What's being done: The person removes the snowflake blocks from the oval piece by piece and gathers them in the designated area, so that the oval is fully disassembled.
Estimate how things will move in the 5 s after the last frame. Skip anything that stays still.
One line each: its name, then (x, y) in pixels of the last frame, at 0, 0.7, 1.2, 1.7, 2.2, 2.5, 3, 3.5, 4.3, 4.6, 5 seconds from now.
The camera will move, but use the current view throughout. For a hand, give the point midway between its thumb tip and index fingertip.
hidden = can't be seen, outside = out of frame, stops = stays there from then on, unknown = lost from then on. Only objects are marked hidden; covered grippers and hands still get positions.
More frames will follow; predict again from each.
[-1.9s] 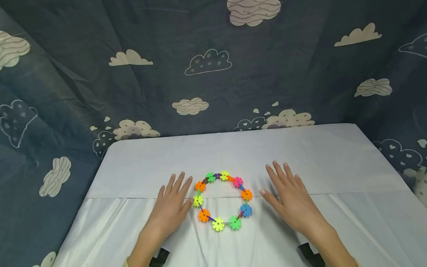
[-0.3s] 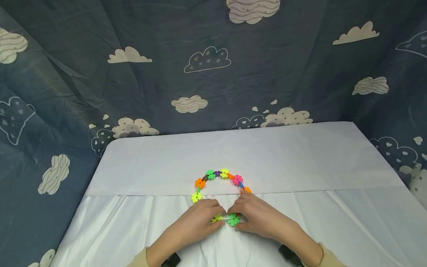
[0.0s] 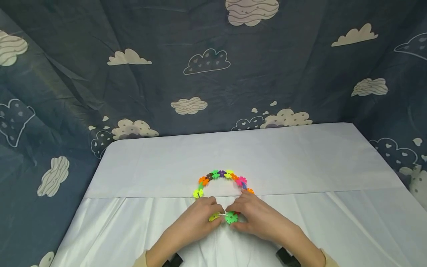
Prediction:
ring of multicolored snowflake blocks: (223, 195) (224, 194) (225, 194) (227, 193) (227, 190) (228, 195) (230, 199) stops
light green snowflake block: (231, 217) (230, 210) (229, 209) (232, 206) (236, 200) (234, 200) (229, 205) (226, 207) stops
pink snowflake block: (242, 181) (247, 186) (248, 188) (250, 189) (251, 190) (251, 190) (251, 190) hidden hidden hidden hidden
left hand: (230, 218) (229, 208) (228, 208) (229, 206) (228, 204) (231, 208) (233, 204) (231, 204) stops
right hand: (235, 218) (235, 210) (234, 208) (233, 206) (238, 201) (236, 200) (233, 203) (234, 211) (238, 208) stops

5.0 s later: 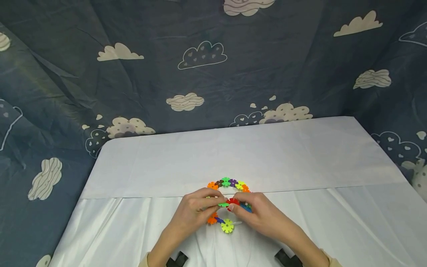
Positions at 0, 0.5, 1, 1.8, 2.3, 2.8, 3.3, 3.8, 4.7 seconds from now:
light green snowflake block: (223, 205) (224, 205) (224, 207) (224, 208) (224, 208) (223, 207) (213, 193) (178, 186) (178, 185)
red snowflake block: (232, 203) (233, 203) (232, 205) (234, 206) (233, 206) (232, 205) (234, 201) (238, 196) (233, 199)
left hand: (229, 203) (230, 203) (230, 204) (230, 205) (230, 206) (229, 203) (219, 193) (184, 181) (230, 201)
right hand: (236, 209) (236, 209) (232, 211) (235, 212) (234, 212) (237, 210) (239, 205) (243, 198) (237, 202)

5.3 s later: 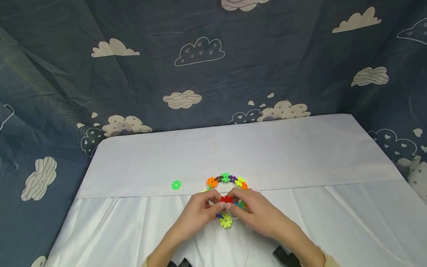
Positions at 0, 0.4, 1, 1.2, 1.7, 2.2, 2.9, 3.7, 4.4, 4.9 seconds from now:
ring of multicolored snowflake blocks: (228, 197) (227, 197) (226, 198) (227, 199) (234, 192) (236, 191) (235, 192) (234, 190) stops
red snowflake block: (227, 200) (224, 200) (221, 203) (210, 193) (190, 181) (188, 191) stops
blue snowflake block: (239, 205) (233, 205) (232, 208) (234, 206) (235, 198) (236, 197) (231, 202) (222, 204) stops
green snowflake block: (242, 205) (240, 204) (238, 207) (241, 205) (245, 199) (246, 199) (241, 204) (230, 205) stops
orange snowflake block: hidden (248, 206) (246, 208) (248, 207) (250, 203) (250, 203) (245, 207) (239, 210) stops
left hand: (232, 205) (230, 204) (227, 204) (219, 195) (197, 179) (195, 186) (227, 201) (230, 207) stops

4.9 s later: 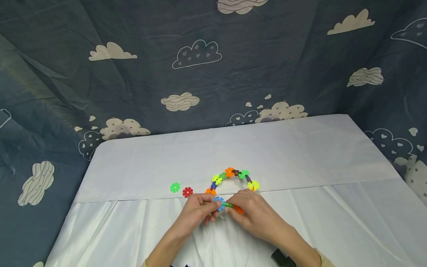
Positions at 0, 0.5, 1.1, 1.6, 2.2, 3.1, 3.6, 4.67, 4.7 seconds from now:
blue snowflake block: (219, 203) (219, 203) (219, 205) (219, 205) (219, 204) (218, 204) (217, 203) (180, 193) (180, 193)
green snowflake block: (228, 205) (228, 206) (228, 206) (226, 207) (226, 207) (227, 207) (229, 205) (230, 190) (230, 190)
left hand: (228, 206) (227, 206) (228, 207) (227, 208) (227, 207) (226, 207) (225, 204) (185, 186) (186, 185)
right hand: (231, 208) (231, 208) (231, 208) (230, 211) (228, 211) (228, 211) (232, 211) (237, 196) (237, 196)

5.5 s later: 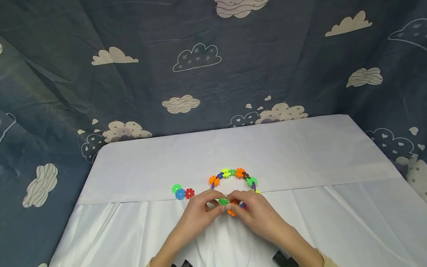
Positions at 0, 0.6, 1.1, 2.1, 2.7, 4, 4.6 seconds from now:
green snowflake block: (223, 201) (220, 201) (222, 205) (189, 198) hidden (189, 198) (189, 198)
orange snowflake block: (232, 212) (230, 208) (232, 211) (240, 195) (232, 200) (219, 206) (219, 205)
blue snowflake block: hidden (238, 206) (239, 210) (248, 197) (241, 202) (229, 208) (229, 209)
left hand: (233, 203) (229, 205) (231, 208) (194, 194) (226, 198) (228, 209) (227, 209)
right hand: (231, 207) (230, 210) (229, 214) (237, 198) (235, 204) (233, 211) (233, 212)

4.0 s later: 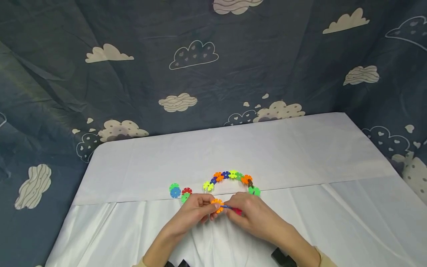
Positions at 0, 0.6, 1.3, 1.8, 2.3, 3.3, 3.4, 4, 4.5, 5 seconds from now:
ring of multicolored snowflake blocks: (232, 188) (233, 188) (231, 189) (235, 184) (238, 180) (229, 186) (229, 187) (227, 186) (234, 181) (235, 179)
orange snowflake block: (218, 205) (217, 205) (215, 211) (194, 194) (183, 196) stops
blue snowflake block: (228, 207) (227, 208) (225, 212) (228, 196) (226, 194) (216, 204) (216, 204) (206, 197) (184, 189) (188, 189)
pink snowflake block: (238, 211) (237, 213) (237, 217) (234, 210) (232, 204) (225, 210) (225, 210) (229, 207) (232, 199) (231, 199)
left hand: (226, 208) (225, 208) (221, 213) (200, 195) (191, 189) (225, 206) (225, 206) (216, 199) (191, 185) (206, 190)
right hand: (231, 211) (231, 212) (233, 218) (234, 200) (233, 199) (227, 211) (227, 211) (230, 209) (233, 201) (232, 202)

